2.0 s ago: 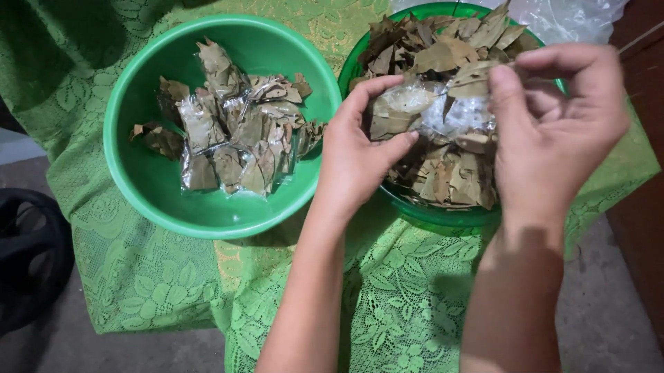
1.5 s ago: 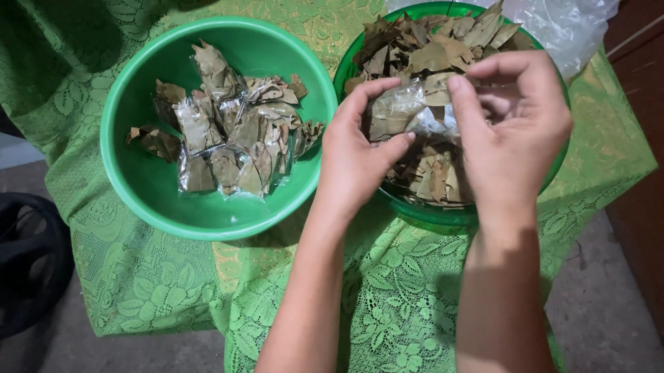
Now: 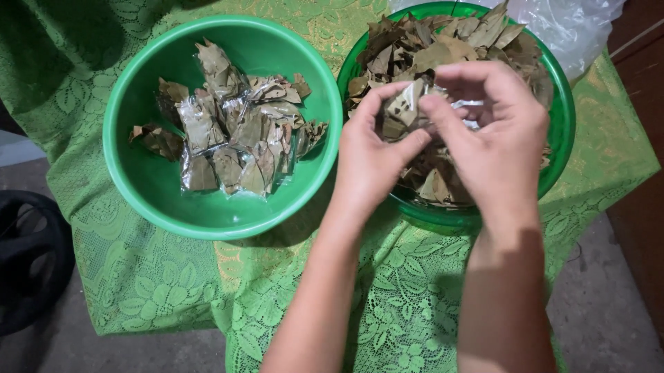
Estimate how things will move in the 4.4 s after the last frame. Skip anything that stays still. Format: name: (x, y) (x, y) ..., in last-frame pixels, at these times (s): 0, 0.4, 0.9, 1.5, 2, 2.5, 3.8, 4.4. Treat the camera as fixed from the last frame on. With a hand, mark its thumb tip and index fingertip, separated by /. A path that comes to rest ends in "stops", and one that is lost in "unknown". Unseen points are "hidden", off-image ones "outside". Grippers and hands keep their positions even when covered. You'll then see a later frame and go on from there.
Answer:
small clear packet of bay leaves: (405, 109) (406, 123) (193, 154) (232, 166) stops
small clear plastic pouch: hidden hidden hidden hidden (442, 112) (459, 106) (471, 92) (435, 131)
left hand: (429, 135)/(413, 89) (421, 136)/(422, 112) (190, 152)/(188, 133) (392, 145)/(385, 109) (423, 137)/(420, 123) (434, 105)/(407, 51) (459, 113)/(455, 111) (430, 111)/(429, 112)
right hand: (427, 98)/(440, 73) (432, 105)/(441, 94) (494, 83)/(497, 69) (460, 109)/(452, 92) (461, 123)/(469, 99) (495, 94)/(483, 85) (471, 83)/(470, 68) (454, 138)/(446, 141)

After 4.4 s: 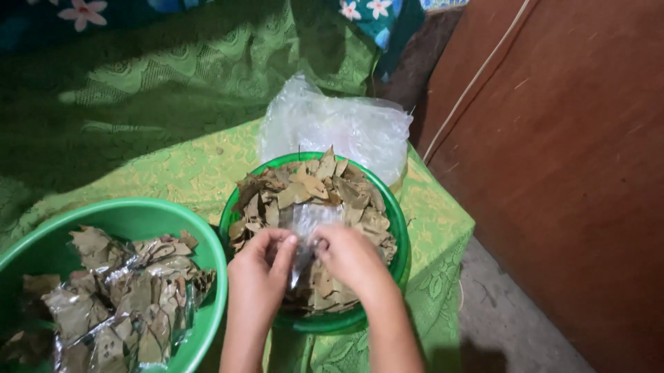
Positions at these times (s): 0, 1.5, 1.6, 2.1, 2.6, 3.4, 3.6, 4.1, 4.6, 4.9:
small clear plastic pouch: (303, 254) (311, 227) (308, 227) (300, 238) (289, 234) (303, 240) (302, 240) (301, 230) (302, 236) (304, 238)
olive-brown dried bay leaf: hidden hidden hidden hidden hidden hidden hidden hidden (337, 202) (315, 219)
left hand: (292, 242)/(293, 242) (284, 238)/(288, 234) (282, 236)/(288, 235) (297, 237)/(299, 239) (285, 224)/(285, 219) (301, 242)/(301, 236) (288, 235)/(292, 226) (275, 230)/(274, 223) (263, 233)/(264, 228) (265, 234)/(269, 232)
right hand: (321, 253)/(316, 257) (341, 204)/(337, 197) (350, 203)/(349, 187) (302, 227)/(300, 210) (289, 237)/(287, 218) (302, 225)/(302, 229) (302, 226)/(300, 229) (296, 191)/(300, 175) (334, 192)/(347, 173) (326, 205)/(335, 191)

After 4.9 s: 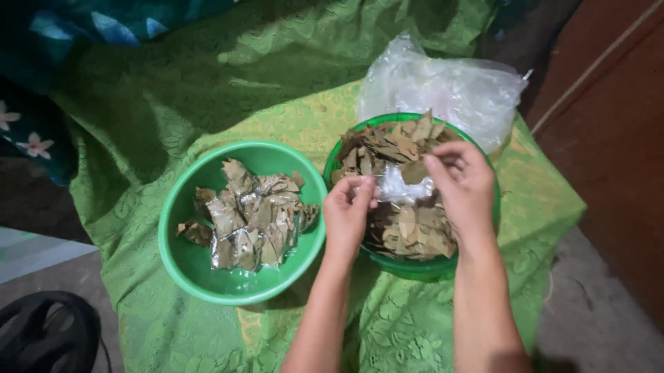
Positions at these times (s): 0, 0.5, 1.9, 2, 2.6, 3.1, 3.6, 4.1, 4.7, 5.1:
olive-brown dried bay leaf: (415, 170) (424, 162) (401, 186) (395, 188) (383, 187) (381, 184) (381, 184) (393, 191) hidden hidden
pale dried bay leaf: hidden hidden hidden hidden hidden hidden hidden (431, 172) (409, 179) (421, 176)
left hand: (368, 179)/(370, 179) (366, 177)/(367, 176) (381, 182)/(378, 179) (380, 183)/(379, 179) (372, 180)/(374, 173) (366, 174)/(370, 168) (364, 174)/(367, 168) (381, 182)/(385, 180) (380, 182)/(385, 177) (378, 182)/(381, 176)
right hand: (427, 158)/(438, 147) (442, 162)/(454, 157) (414, 181)/(418, 177) (410, 178)/(410, 174) (412, 185)/(412, 169) (392, 239)/(401, 217) (410, 208)/(404, 202) (440, 170)/(450, 152) (423, 175)/(426, 158) (437, 173)/(444, 153)

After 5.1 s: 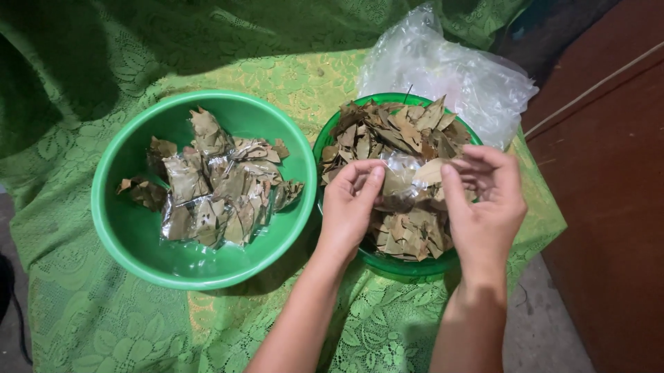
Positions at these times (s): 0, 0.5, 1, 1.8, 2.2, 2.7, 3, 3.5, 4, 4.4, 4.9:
small clear plastic pouch: (403, 179) (399, 181) (397, 184) (397, 185) (400, 175) (358, 174) (361, 178) (367, 181) (370, 184) stops
pale dried bay leaf: (433, 171) (401, 177) (400, 182) (398, 184) (401, 176) (357, 172) (362, 176) (369, 179) (371, 182) stops
narrow brown bay leaf: hidden hidden hidden hidden hidden hidden hidden (425, 169) (411, 173) (402, 179) (432, 172)
left hand: (379, 169)/(383, 161) (375, 165)/(380, 160) (390, 177)/(392, 156) (389, 176)/(386, 146) (402, 205)/(384, 129) (360, 182)/(354, 162) (369, 186)/(357, 164) (368, 192)/(360, 170) (371, 195)/(364, 172) (379, 192)/(368, 174) (379, 192)/(366, 173)
right hand: (452, 170)/(467, 149) (424, 172)/(426, 168) (421, 167)/(422, 157) (405, 173)/(421, 163) (416, 180)/(432, 156) (375, 223)/(373, 207) (376, 222)/(372, 199) (436, 174)/(463, 156) (417, 174)/(437, 160) (412, 181)/(424, 165) (442, 171)/(455, 157)

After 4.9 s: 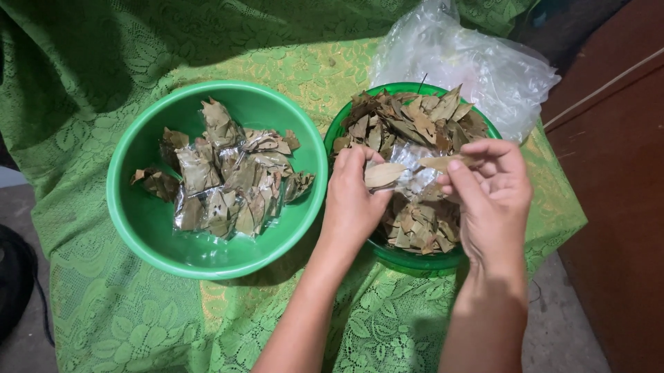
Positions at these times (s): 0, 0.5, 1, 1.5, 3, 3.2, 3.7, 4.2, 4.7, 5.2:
narrow brown bay leaf: (446, 163) (422, 171) (405, 171) (403, 179) hidden hidden hidden hidden hidden hidden
broad greenish bay leaf: hidden hidden hidden hidden hidden hidden hidden hidden (448, 165) (435, 178)
right hand: (457, 162)/(471, 147) (434, 174)/(442, 165) (425, 165)/(423, 162) (415, 174)/(424, 171) (403, 210)/(401, 187) (397, 207)/(389, 188) (482, 150)/(500, 136) (409, 225)/(417, 191) (464, 157)/(468, 147) (449, 164)/(456, 150)

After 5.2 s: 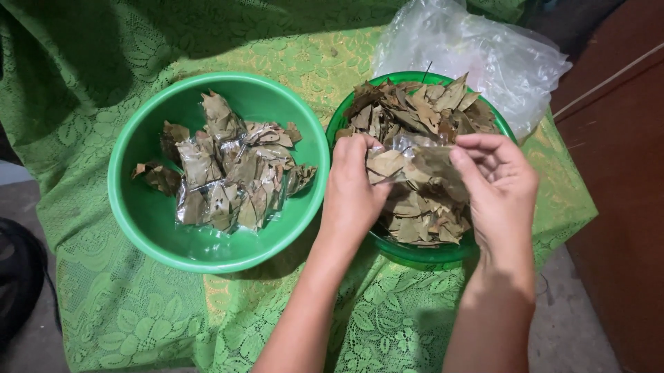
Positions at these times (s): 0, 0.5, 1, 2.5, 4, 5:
small clear plastic pouch: (385, 165) (385, 165) (383, 163) (387, 165) (390, 166) (402, 172)
broad greenish bay leaf: (440, 169) (453, 169) (427, 173) (439, 154) (430, 152) (435, 161)
left hand: (391, 175)/(375, 153) (393, 174)/(375, 153) (388, 179)/(373, 153) (390, 177)/(373, 155) (408, 185)/(380, 156) (395, 158)/(396, 151)
right hand: (454, 154)/(462, 140) (462, 152)/(463, 144) (436, 172)/(434, 156) (456, 150)/(473, 137) (436, 150)/(464, 134) (438, 163)/(441, 147)

